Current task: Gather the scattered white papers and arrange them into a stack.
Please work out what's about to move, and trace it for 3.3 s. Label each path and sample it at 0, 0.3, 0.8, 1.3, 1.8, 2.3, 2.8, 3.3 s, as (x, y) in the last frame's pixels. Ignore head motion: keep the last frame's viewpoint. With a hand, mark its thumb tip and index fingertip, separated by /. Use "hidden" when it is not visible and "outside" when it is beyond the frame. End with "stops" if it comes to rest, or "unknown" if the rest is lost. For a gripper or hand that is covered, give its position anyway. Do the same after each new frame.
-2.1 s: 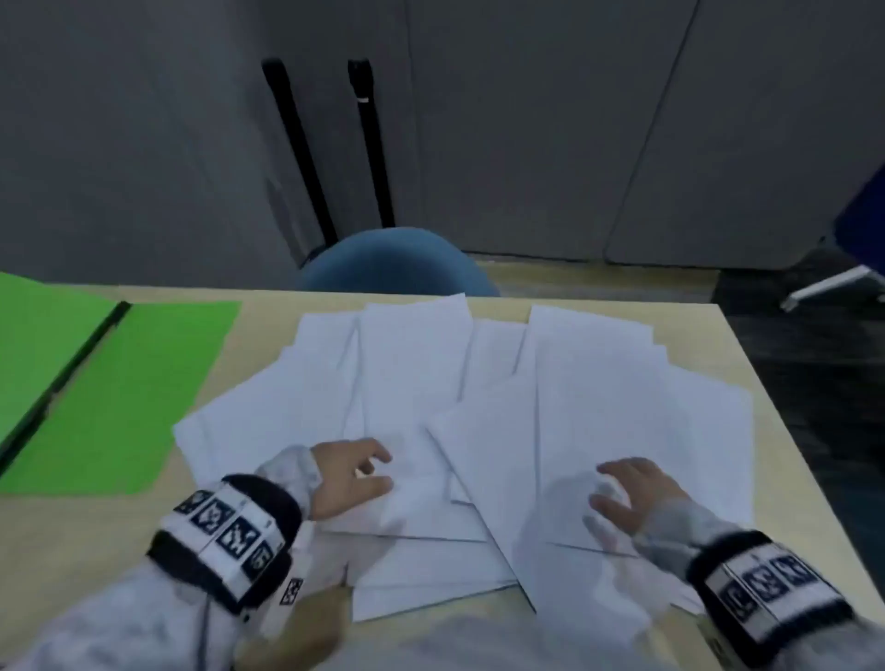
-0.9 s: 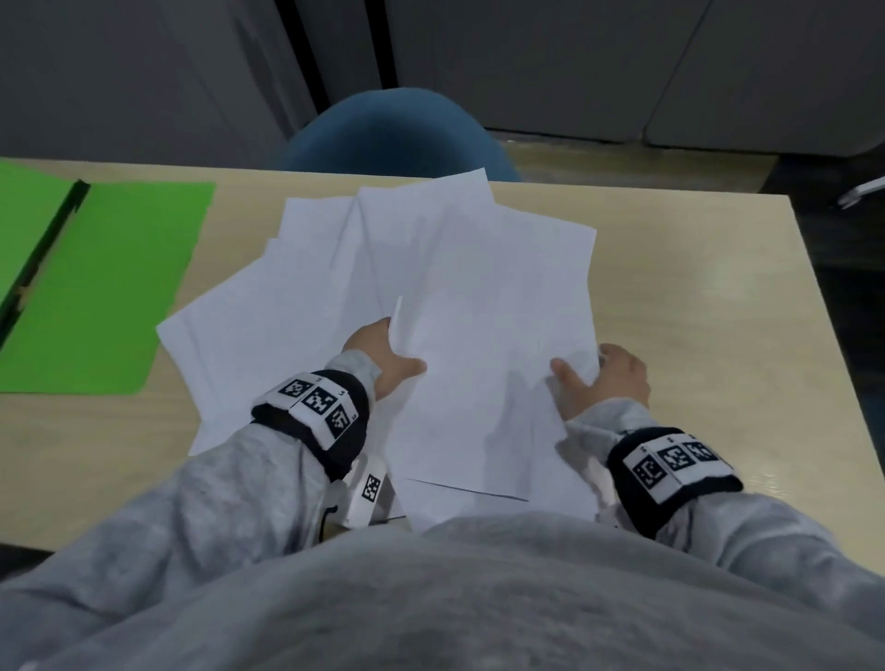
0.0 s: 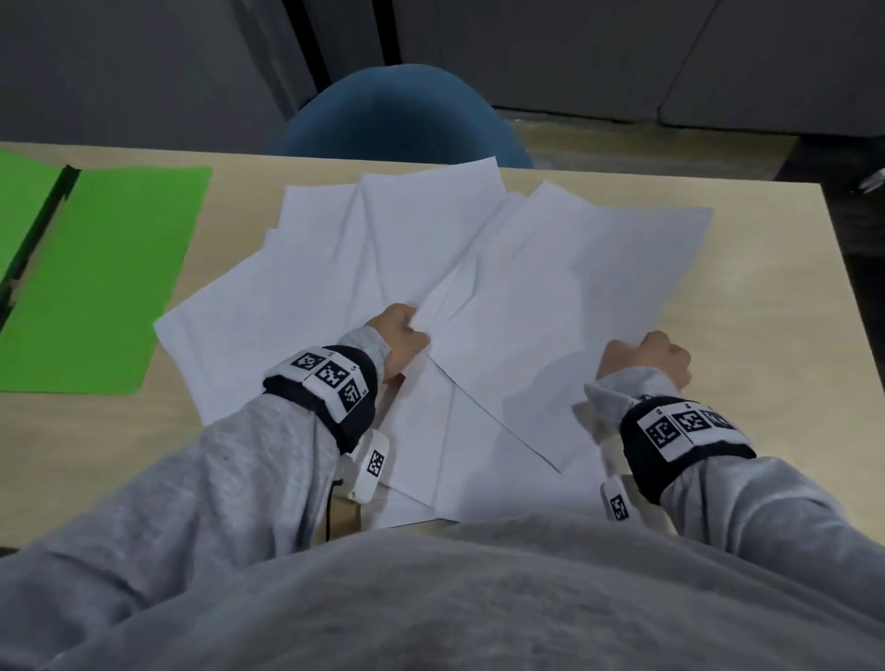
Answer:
left hand: (425, 333)/(415, 317) (438, 409)/(421, 428) (414, 417)/(413, 421) (430, 338)/(405, 311) (374, 310)/(340, 300) (436, 355)/(428, 328) (401, 331)/(393, 315) (356, 335)/(335, 327)
right hand: (624, 351)/(644, 348) (585, 362)/(621, 337) (612, 335)/(613, 339) (550, 362)/(571, 340) (554, 355)/(575, 347) (522, 373)/(544, 351) (543, 351)/(542, 337) (525, 369)/(540, 343)

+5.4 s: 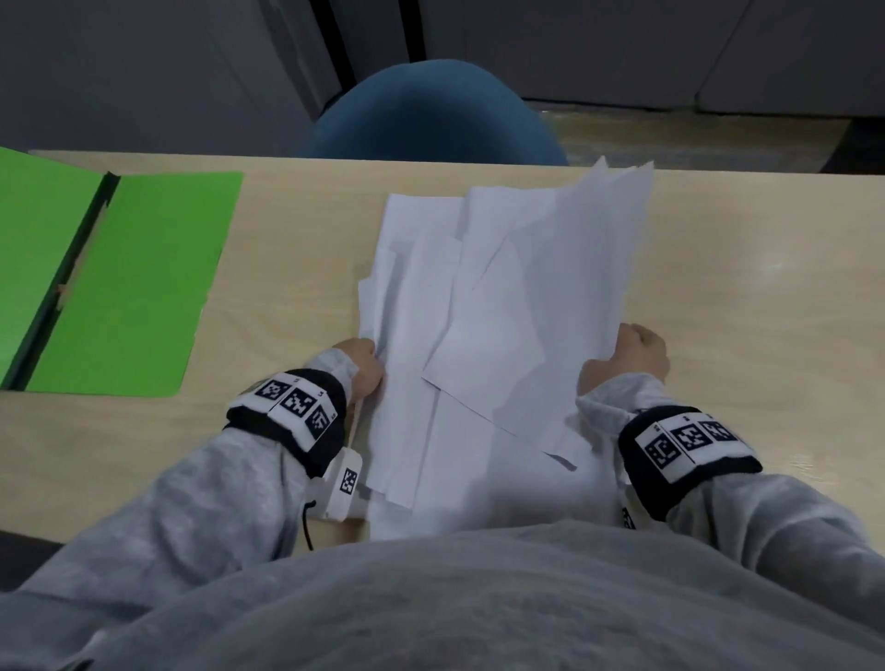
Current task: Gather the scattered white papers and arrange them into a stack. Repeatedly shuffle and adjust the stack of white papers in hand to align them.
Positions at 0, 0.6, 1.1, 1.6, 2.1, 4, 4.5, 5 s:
stack of white papers: (491, 357) (492, 356) (549, 138) (528, 183) (529, 255) (415, 266) (476, 362) (496, 217)
left hand: (369, 354)/(363, 357) (420, 380)/(400, 346) (392, 275)/(361, 229) (338, 249)/(318, 234) (356, 304)/(328, 263) (281, 232)/(251, 202) (405, 360)/(381, 328) (389, 267)/(368, 249)
right hand: (601, 364)/(604, 347) (547, 390)/(563, 365) (639, 309)/(645, 298) (666, 328)/(693, 296) (640, 337)/(726, 292) (581, 389)/(590, 362) (575, 332)/(537, 353) (608, 322)/(667, 294)

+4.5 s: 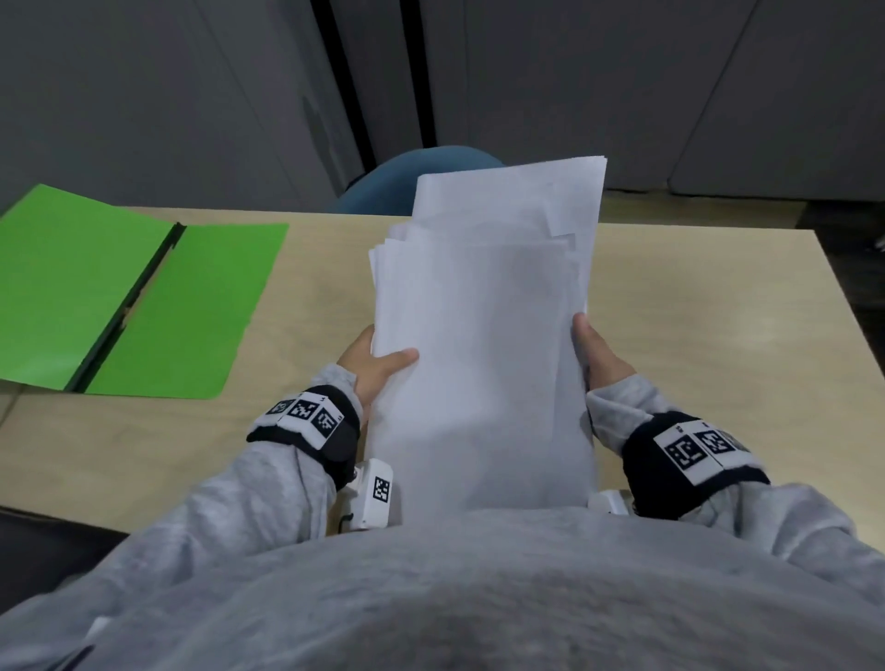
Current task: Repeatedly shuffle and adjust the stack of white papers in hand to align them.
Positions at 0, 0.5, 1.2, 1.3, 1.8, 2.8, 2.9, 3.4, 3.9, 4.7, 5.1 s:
stack of white papers: (481, 353) (496, 214) (480, 214) (479, 222) (500, 280) (484, 317) (482, 305) (477, 302) (476, 311) (486, 293) (477, 284)
left hand: (423, 351)/(403, 331) (423, 251)/(410, 239) (379, 233)/(364, 227) (382, 235)/(357, 217) (375, 100)/(361, 68) (410, 296)/(359, 211) (408, 283)/(385, 246) (397, 257)/(386, 225) (347, 229)/(380, 192) (451, 328)/(428, 312) (433, 311)/(422, 311)
right hand: (557, 321)/(530, 346) (573, 285)/(606, 259) (603, 272)/(622, 268) (592, 271)/(651, 232) (605, 277)/(679, 207) (575, 294)/(598, 272) (563, 299)/(579, 292) (579, 289)/(612, 239) (623, 262)/(614, 224) (524, 318)/(530, 300) (534, 312)/(533, 295)

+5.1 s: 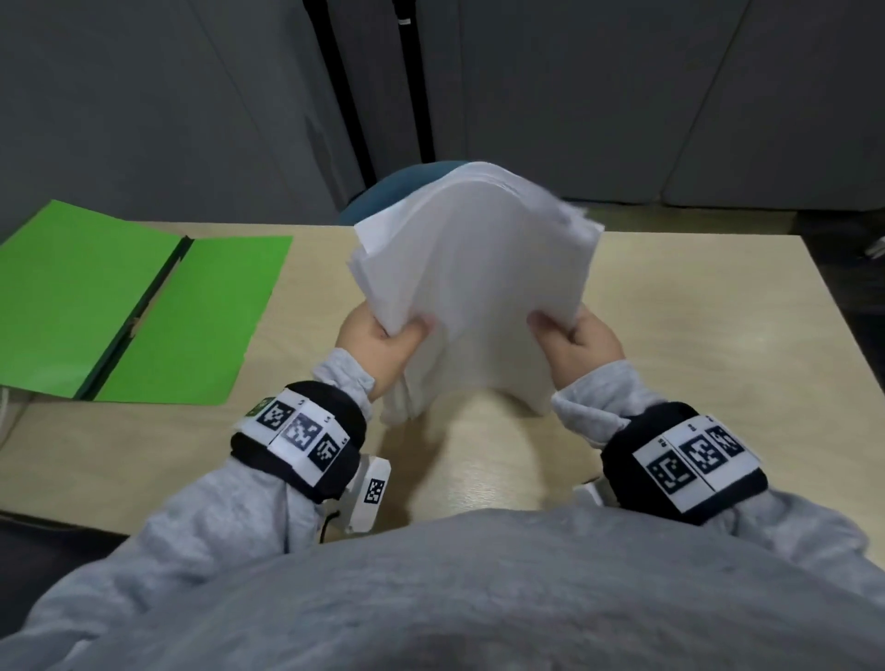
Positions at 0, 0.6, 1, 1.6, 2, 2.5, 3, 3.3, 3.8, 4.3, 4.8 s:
stack of white papers: (477, 284) (480, 284) (478, 287) (445, 350) (451, 342) (466, 273) (465, 313) (467, 311) (463, 314) stops
left hand: (436, 309)/(424, 311) (421, 301)/(407, 284) (438, 327)/(422, 318) (400, 313)/(432, 308) (361, 318)/(290, 280) (347, 288)/(341, 259) (359, 274)/(348, 253) (340, 280)/(339, 268) (343, 266)/(344, 265) (371, 323)/(334, 277) (351, 315)/(329, 285)
right hand: (531, 309)/(530, 293) (534, 298)/(556, 275) (532, 304)/(529, 306) (524, 326)/(517, 295) (542, 325)/(547, 319) (568, 303)/(573, 297) (567, 311)/(573, 301) (576, 295)/(579, 286) (589, 299)/(584, 276) (561, 320)/(575, 299) (561, 323)/(572, 300)

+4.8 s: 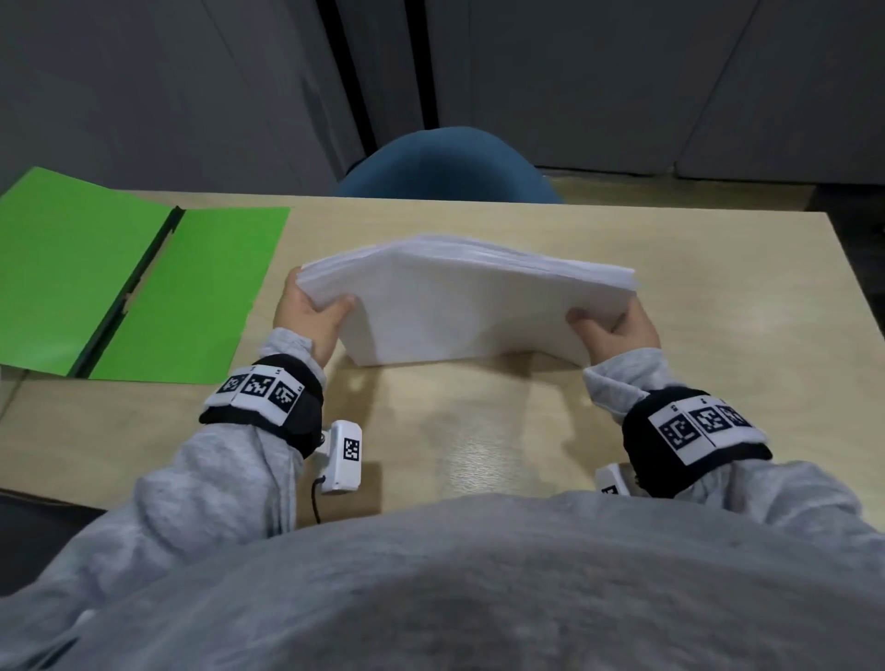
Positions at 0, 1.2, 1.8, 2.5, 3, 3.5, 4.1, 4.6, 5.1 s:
stack of white papers: (465, 299) (479, 264) (478, 281) (477, 276) (432, 295) (499, 273) (515, 263) (516, 252) (511, 270)
left hand: (351, 296)/(327, 263) (372, 286)/(358, 277) (401, 314)/(372, 289) (401, 321)/(377, 311) (404, 247)/(437, 237) (402, 226)/(380, 210) (455, 257)/(459, 253) (448, 267)/(447, 269) (458, 281)/(446, 268)
right hand: (573, 307)/(585, 283) (578, 300)/(576, 319) (561, 323)/(569, 320) (555, 319)/(567, 304) (557, 288)/(625, 229) (572, 280)/(575, 296) (585, 280)/(576, 278) (580, 287)/(583, 306) (565, 288)/(574, 282)

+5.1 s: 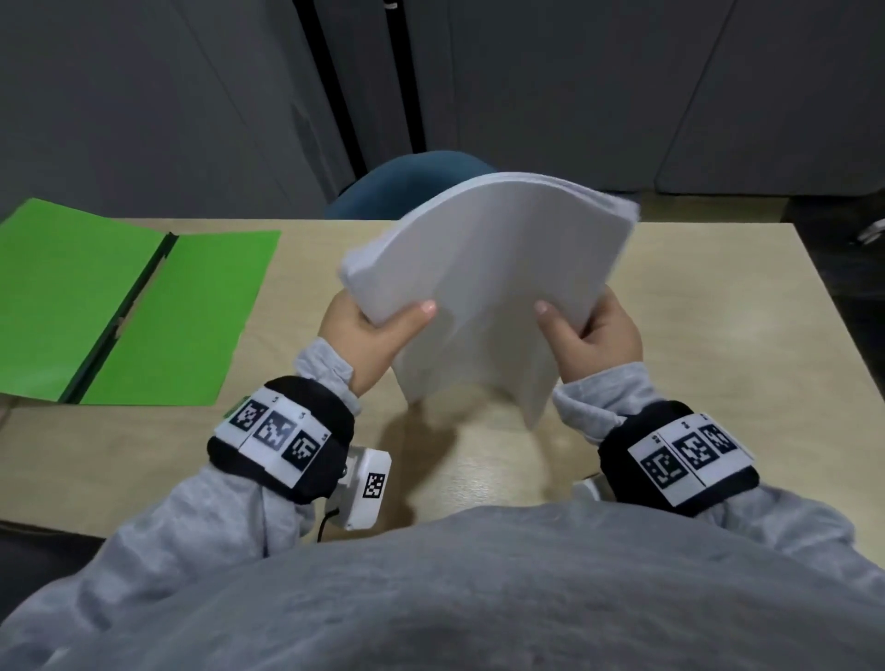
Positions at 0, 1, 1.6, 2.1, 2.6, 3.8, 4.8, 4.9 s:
stack of white papers: (487, 284) (485, 265) (468, 285) (449, 321) (435, 302) (459, 304) (477, 275) (475, 271)
left hand: (436, 295)/(425, 283) (418, 287)/(415, 312) (422, 323)/(418, 333) (405, 258)/(388, 162) (324, 246)/(333, 228) (370, 339)/(350, 330) (390, 287)/(279, 225) (388, 312)/(298, 272)
right hand: (540, 300)/(546, 293) (537, 291)/(542, 327) (527, 318)/(533, 299) (553, 318)/(515, 288) (567, 295)/(584, 288) (544, 335)/(550, 331) (547, 277)/(542, 284) (562, 270)/(559, 290)

